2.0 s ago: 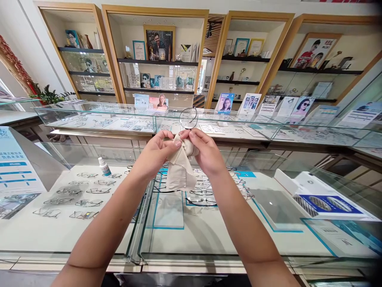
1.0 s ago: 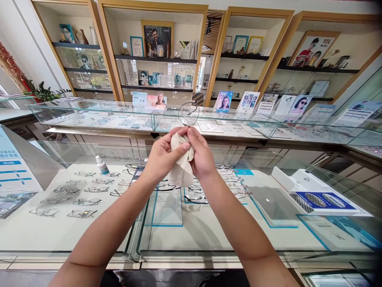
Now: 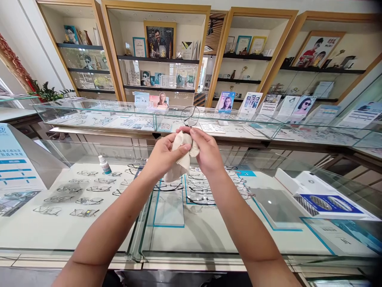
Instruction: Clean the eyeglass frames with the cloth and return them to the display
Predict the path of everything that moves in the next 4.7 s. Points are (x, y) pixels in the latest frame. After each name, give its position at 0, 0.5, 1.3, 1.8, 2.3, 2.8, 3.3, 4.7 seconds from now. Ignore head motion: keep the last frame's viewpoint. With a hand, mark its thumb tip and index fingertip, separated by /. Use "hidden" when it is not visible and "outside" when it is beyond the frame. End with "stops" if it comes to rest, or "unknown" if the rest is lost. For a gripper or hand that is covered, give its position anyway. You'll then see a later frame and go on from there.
beige cleaning cloth: (180, 157) (177, 159) (180, 157) (172, 157) (166, 155) (170, 155) stops
round thin-rimmed eyeglasses: (190, 128) (187, 130) (187, 131) (190, 130) (178, 144) (180, 143) (181, 143) (184, 142)
left hand: (194, 144)/(190, 143) (185, 132)/(185, 142) (182, 130)/(187, 137) (170, 123)/(178, 138) (165, 122)/(176, 136) (181, 134)/(180, 135) (186, 138)/(179, 138) (181, 136)/(179, 136)
right hand: (190, 129)/(181, 130) (188, 131)/(173, 132) (184, 133)/(176, 133) (191, 132)/(187, 134) (179, 143)/(177, 148) (180, 142)/(178, 147) (179, 144)/(180, 151) (185, 143)/(186, 150)

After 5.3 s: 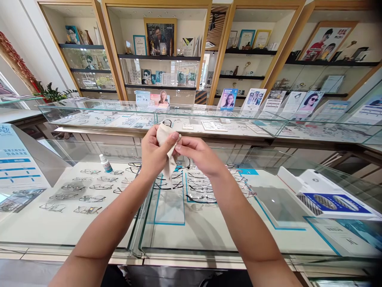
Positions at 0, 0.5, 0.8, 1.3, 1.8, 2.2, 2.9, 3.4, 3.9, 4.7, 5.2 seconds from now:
beige cleaning cloth: (167, 148) (168, 155) (170, 150) (171, 155) (170, 161) (171, 155) (166, 159) (172, 160) (170, 159) (167, 146) (138, 134)
round thin-rimmed eyeglasses: (178, 143) (180, 143) (181, 142) (183, 141) (180, 142) (183, 143) (179, 143) (184, 143) (182, 141) (186, 132) (190, 130)
left hand: (180, 131)/(169, 136) (173, 128)/(173, 137) (183, 144)/(175, 131) (183, 139)/(178, 130) (176, 131)/(173, 131) (172, 127)/(176, 127) (179, 135)/(172, 140) (182, 147)/(176, 138) (170, 126)/(176, 133) (160, 119)/(167, 124) (162, 126)/(149, 143)
right hand: (171, 147)/(176, 156) (180, 142)/(181, 149) (179, 143)/(181, 150) (179, 144)/(181, 153) (173, 149)/(179, 158) (180, 141)/(183, 150) (173, 149)/(176, 158) (182, 143)/(184, 152) (180, 142)/(181, 151) (187, 132)/(187, 139) (194, 129)/(194, 137)

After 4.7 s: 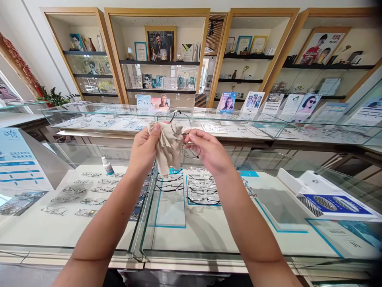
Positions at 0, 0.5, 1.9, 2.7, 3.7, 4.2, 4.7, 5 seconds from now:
beige cleaning cloth: (168, 148) (141, 137) (142, 140) (145, 137) stops
round thin-rimmed eyeglasses: (186, 135) (190, 132) (179, 125) (176, 121) (179, 122) stops
left hand: (161, 122)/(168, 127) (163, 129)/(150, 145) (172, 136)/(155, 115) (168, 131)/(151, 113) (168, 132)/(156, 113) (168, 134)/(157, 115) stops
right hand: (187, 135)/(187, 141) (193, 131)/(194, 140) (196, 137)/(205, 115) (191, 133)/(200, 116) (193, 136)/(202, 118) (194, 137)/(202, 116) (193, 138)/(202, 119) (193, 138)/(202, 119)

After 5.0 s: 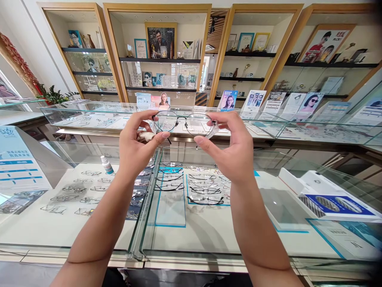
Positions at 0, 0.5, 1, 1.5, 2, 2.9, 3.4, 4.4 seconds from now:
left hand: (170, 133)/(159, 115) (171, 134)/(160, 116) (172, 134)/(160, 116) (172, 135)/(161, 116) (173, 136)/(159, 116) (168, 130)/(153, 108) (170, 129)/(151, 112) (169, 130)/(147, 111)
right hand: (195, 137)/(204, 118) (196, 137)/(205, 118) (196, 137)/(205, 118) (196, 137)/(205, 118) (197, 137)/(202, 118) (198, 133)/(202, 112) (195, 132)/(199, 109) (210, 122)/(205, 114)

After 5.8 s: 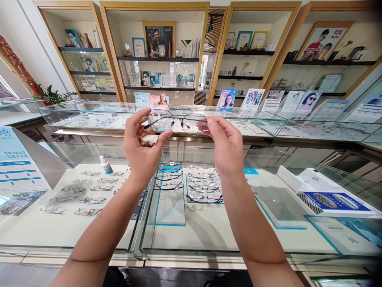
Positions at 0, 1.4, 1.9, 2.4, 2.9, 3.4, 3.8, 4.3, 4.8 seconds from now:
beige cleaning cloth: (150, 140) (165, 149) (161, 144) (163, 153) (169, 190) (168, 193) (164, 190) (158, 185) (152, 180)
round thin-rimmed eyeglasses: (177, 121) (185, 130) (178, 131) (176, 152) (172, 185) (171, 185) (170, 181) stops
dark thin-framed eyeglasses: (171, 163) (171, 163) (171, 163) (171, 163) (171, 163) (171, 163) (171, 163) (175, 185) (176, 187)
left hand: (172, 132)/(150, 110) (182, 141)/(180, 143) (183, 137)/(180, 141) (174, 155)/(172, 160) (166, 195)/(166, 195) (166, 196)/(166, 196) (166, 189)/(166, 184) (167, 185)/(168, 182) (170, 168)/(169, 171)
right hand: (209, 119)/(200, 121) (186, 135)/(186, 137) (184, 139)/(175, 138) (199, 141)/(214, 160) (212, 166)/(221, 173) (209, 167)/(219, 171) (208, 167)/(218, 172) (207, 168)/(217, 173) (201, 166)/(212, 173)

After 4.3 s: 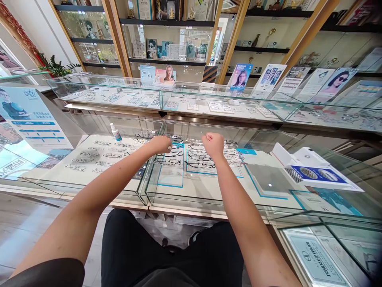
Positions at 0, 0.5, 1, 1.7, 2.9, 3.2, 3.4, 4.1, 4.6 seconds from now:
beige cleaning cloth: (161, 149) (156, 143) (165, 152) (165, 149) (163, 145) (165, 146) (169, 147) (141, 144) (106, 157)
dark thin-framed eyeglasses: (174, 139) (175, 135) (179, 138) (178, 137) (173, 135) (176, 135) (184, 136) (196, 136) (196, 136)
left hand: (169, 152)/(170, 150) (172, 134)/(171, 138) (177, 135)/(176, 138) (177, 136)/(178, 139) (171, 131)/(173, 135) (174, 132)/(175, 137) (180, 137)/(179, 142) (147, 119)/(150, 123) (109, 142)/(107, 136)
right hand: (205, 139)/(213, 142) (200, 136)/(209, 141) (179, 140)/(180, 144) (189, 135)/(188, 140) (192, 144)/(191, 128) (182, 145)/(183, 132) (173, 148)/(175, 137) (183, 139)/(182, 138) (185, 140)/(182, 140)

